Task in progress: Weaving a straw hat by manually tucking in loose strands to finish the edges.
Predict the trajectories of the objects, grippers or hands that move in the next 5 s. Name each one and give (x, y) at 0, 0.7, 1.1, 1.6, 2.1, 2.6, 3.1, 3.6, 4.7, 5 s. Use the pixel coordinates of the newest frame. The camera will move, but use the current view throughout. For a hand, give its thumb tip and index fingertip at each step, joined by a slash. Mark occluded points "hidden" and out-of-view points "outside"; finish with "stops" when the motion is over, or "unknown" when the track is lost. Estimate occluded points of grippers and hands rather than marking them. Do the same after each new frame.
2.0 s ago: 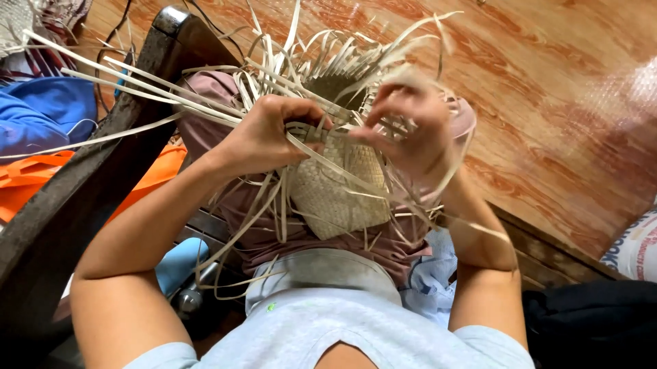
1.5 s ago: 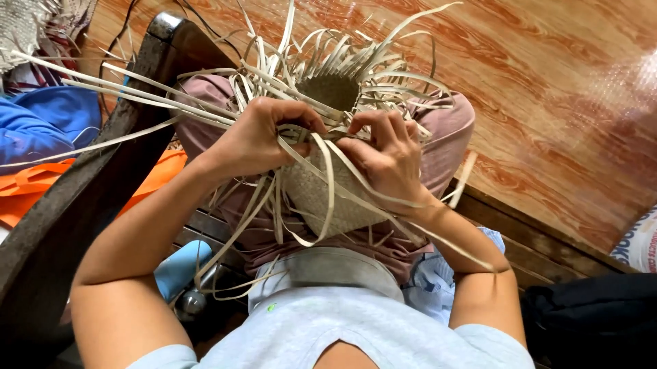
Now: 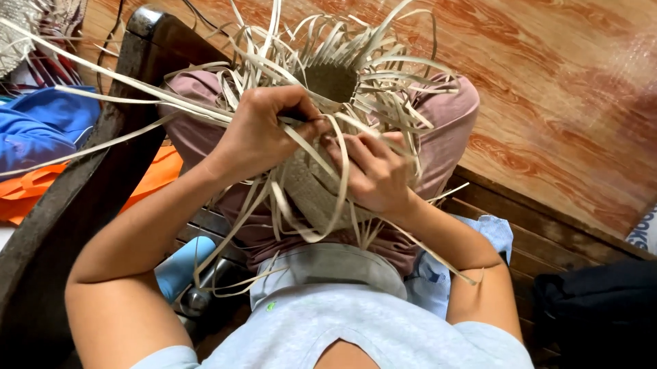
left hand: (318, 129)/(318, 122) (316, 136)/(319, 94) (327, 131)/(302, 58) (309, 112)/(296, 71) (90, 102)/(97, 90) (322, 115)/(314, 118) (293, 14)/(307, 36) (326, 126)/(307, 98) (323, 130)/(328, 123) (321, 130)/(324, 128)
right hand: (333, 148)/(327, 147) (331, 146)/(335, 124) (327, 69)/(323, 74) (322, 135)/(311, 112) (328, 127)/(320, 113) (335, 129)/(330, 118) (313, 129)/(317, 126) (317, 111)/(315, 87) (331, 125)/(335, 117) (345, 127)/(334, 115)

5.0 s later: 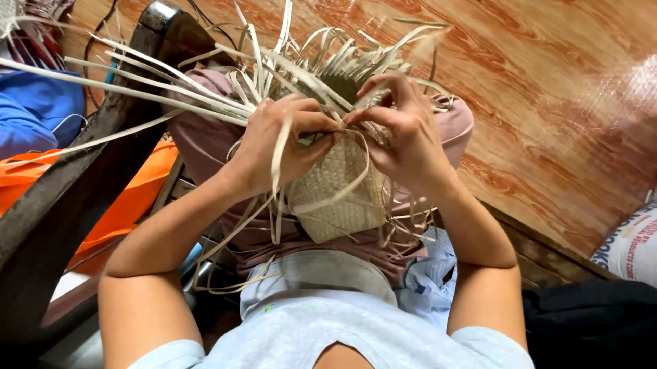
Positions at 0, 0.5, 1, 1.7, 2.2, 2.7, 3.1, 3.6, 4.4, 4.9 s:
partly woven straw hat: (338, 156) (334, 157) (335, 157) (342, 157) (336, 154) (332, 153) (327, 153) (322, 153) stops
left hand: (332, 138)/(335, 136) (332, 134)/(328, 146) (338, 136)/(337, 133) (332, 134)/(334, 121) (303, 139)/(295, 141) (307, 143)/(307, 140) (303, 147)/(311, 136) (303, 146)/(312, 127) (308, 139)/(314, 136) (304, 140)/(308, 147)
right hand: (356, 136)/(348, 124) (344, 146)/(348, 138) (342, 141)/(348, 134) (336, 131)/(334, 112) (326, 122)/(324, 116) (321, 145)/(326, 136) (364, 24)/outside (295, 170)/(322, 160) (314, 151)/(315, 148) (317, 144)/(316, 142)

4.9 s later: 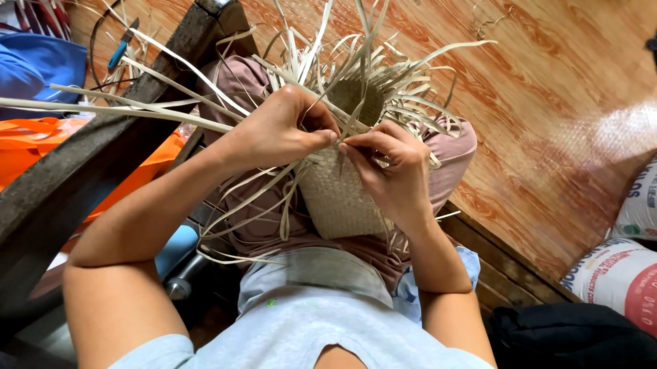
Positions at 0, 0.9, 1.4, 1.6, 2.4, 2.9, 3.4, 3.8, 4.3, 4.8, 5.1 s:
left hand: (333, 139)/(335, 147) (326, 144)/(327, 152) (323, 137)/(326, 151) (323, 143)/(321, 145) (323, 149)/(321, 155) (316, 153)/(319, 155) (324, 148)/(316, 158) (322, 154)/(313, 165) (321, 152)/(327, 156) (333, 151)/(335, 148) (334, 148)/(335, 146)
right hand: (343, 145)/(343, 143) (346, 140)/(344, 139) (343, 142)/(343, 142) (342, 141)/(344, 141) (347, 146)/(349, 143) (334, 157)/(337, 155) (338, 164)/(329, 159) (338, 165)/(336, 163) (352, 142)/(345, 140) (359, 147)/(359, 144) (358, 143)/(361, 145)

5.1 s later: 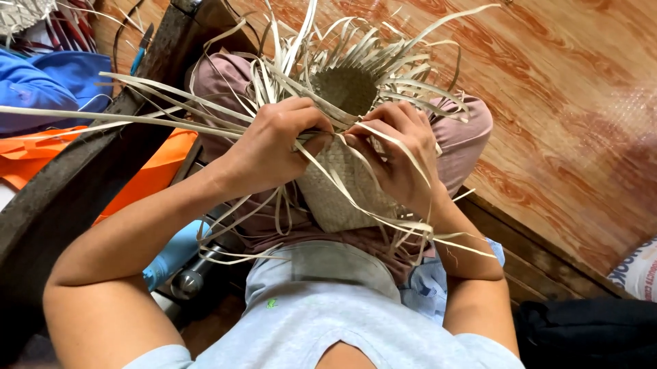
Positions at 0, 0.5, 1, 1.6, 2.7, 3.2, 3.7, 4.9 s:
left hand: (327, 140)/(326, 137) (331, 142)/(325, 140) (325, 136)/(325, 138) (331, 145)/(329, 151) (336, 134)/(352, 137) (337, 139)/(348, 139) (339, 136)/(349, 144) (338, 141)/(359, 127)
right hand: (349, 133)/(354, 134) (345, 133)/(345, 130) (343, 147)/(339, 152) (350, 153)/(353, 152) (375, 129)/(357, 132) (367, 146)/(364, 144) (364, 160)/(365, 148) (366, 135)/(361, 137)

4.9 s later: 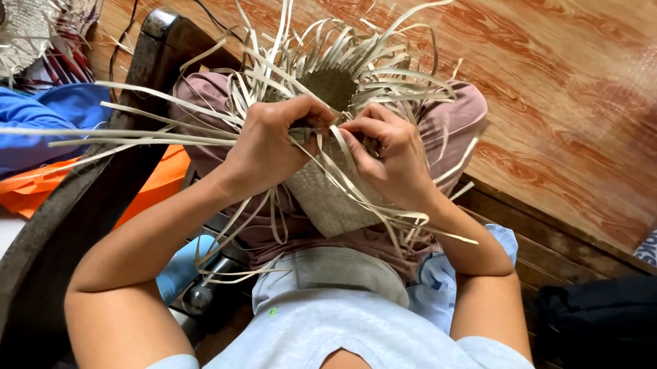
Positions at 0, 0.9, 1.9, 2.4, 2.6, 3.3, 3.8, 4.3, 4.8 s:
left hand: (317, 140)/(333, 125) (320, 140)/(335, 128) (333, 141)/(340, 132) (316, 144)/(338, 132) (323, 148)/(336, 132) (333, 152)/(337, 85) (341, 136)/(322, 79) (332, 163)/(313, 149) (308, 132)/(300, 110)
right hand: (343, 132)/(338, 134) (338, 154)/(334, 156) (350, 145)/(351, 150) (336, 172)/(341, 173) (338, 172)/(336, 173) (335, 154)/(319, 148) (331, 152)/(333, 135) (337, 115)/(344, 113) (331, 138)/(330, 130)

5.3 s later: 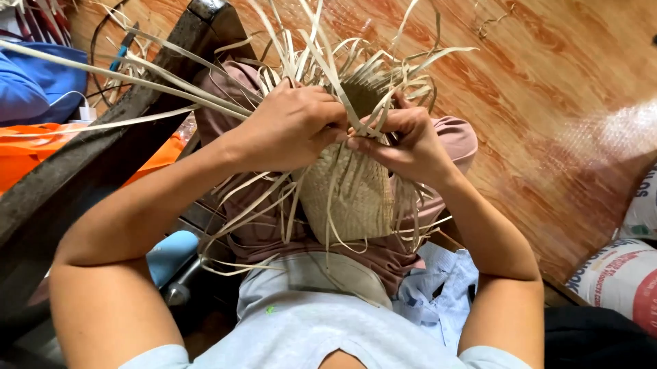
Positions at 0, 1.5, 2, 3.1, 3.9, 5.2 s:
partly woven straw hat: (347, 157) (350, 158) (357, 159) (364, 161) stops
left hand: (337, 134)/(335, 137) (346, 143)/(352, 141) (354, 147)/(364, 142) (366, 145)/(367, 141) (357, 134)/(370, 125) (353, 136)/(345, 141)
right hand: (351, 146)/(356, 142) (382, 124)/(397, 105) (367, 153)/(374, 139) (359, 67)/(359, 54) (376, 141)/(379, 133) (357, 135)/(378, 78)

